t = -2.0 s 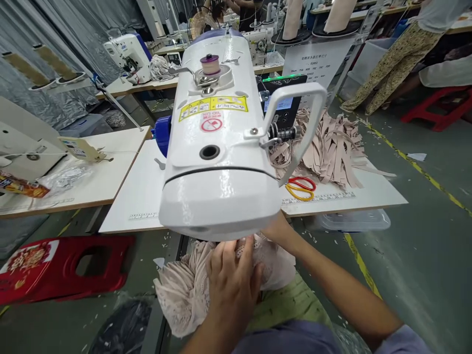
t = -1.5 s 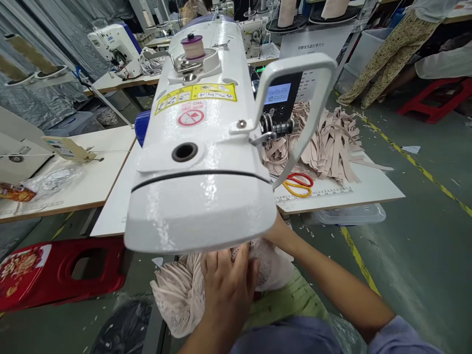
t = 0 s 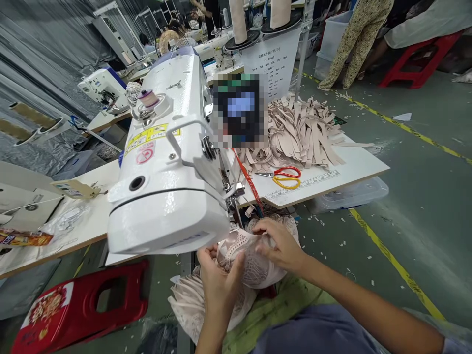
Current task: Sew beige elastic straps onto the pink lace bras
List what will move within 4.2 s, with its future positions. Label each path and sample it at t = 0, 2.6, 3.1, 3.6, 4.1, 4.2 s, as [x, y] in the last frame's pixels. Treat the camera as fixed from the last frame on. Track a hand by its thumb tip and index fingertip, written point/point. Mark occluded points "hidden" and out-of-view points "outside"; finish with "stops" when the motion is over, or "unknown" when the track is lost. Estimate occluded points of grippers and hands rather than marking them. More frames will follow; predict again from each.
pink lace bra: [249, 258] hidden hidden [252, 266] [245, 279] [247, 278]

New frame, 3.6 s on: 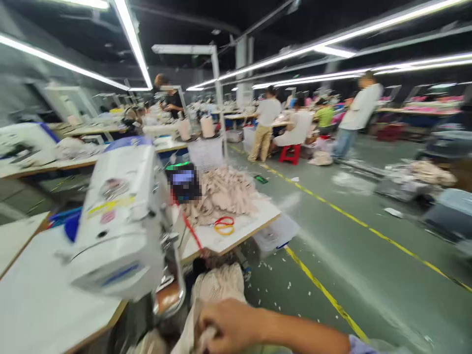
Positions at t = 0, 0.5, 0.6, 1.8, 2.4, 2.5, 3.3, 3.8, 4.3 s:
pink lace bra: [193, 332] [181, 345] [183, 344] [185, 335] [183, 334] [185, 334] [183, 334] [173, 340] [159, 326]
right hand: [208, 316]/[205, 315] [199, 332]/[195, 341] [200, 327]/[196, 334] [211, 321]/[206, 325] [207, 328]/[211, 322] [207, 329]/[209, 322] [202, 326]/[204, 331] [183, 311]/[183, 314] [183, 295]/[187, 301]

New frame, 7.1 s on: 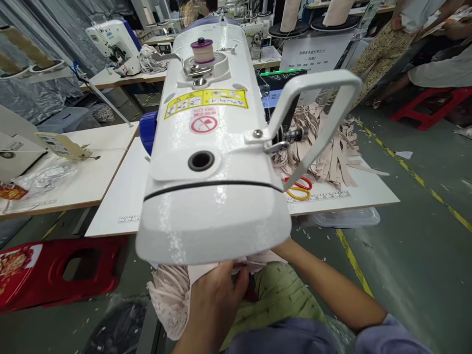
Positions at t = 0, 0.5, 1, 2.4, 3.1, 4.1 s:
pink lace bra: [232, 265] [226, 263] [226, 260] [250, 281] [250, 281] [238, 289]
red and yellow scissors: [297, 188] [297, 188] [297, 188] [297, 188] [297, 188] [279, 305]
left hand: [237, 266]/[232, 238] [234, 266]/[228, 236] [234, 265]/[220, 237] [254, 274]/[254, 295] [251, 274]/[244, 296] [244, 271]/[250, 287]

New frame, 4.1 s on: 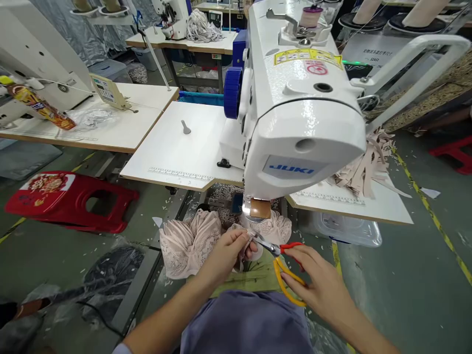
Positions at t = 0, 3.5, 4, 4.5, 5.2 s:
pink lace bra: [245, 246] [243, 224] [243, 225] [237, 222] [232, 219]
red and yellow scissors: [282, 262] hidden hidden [314, 168] [314, 168]
left hand: [255, 233]/[254, 249] [249, 238]/[250, 213] [249, 237]/[251, 213] [242, 236]/[243, 211] [242, 234]/[244, 209]

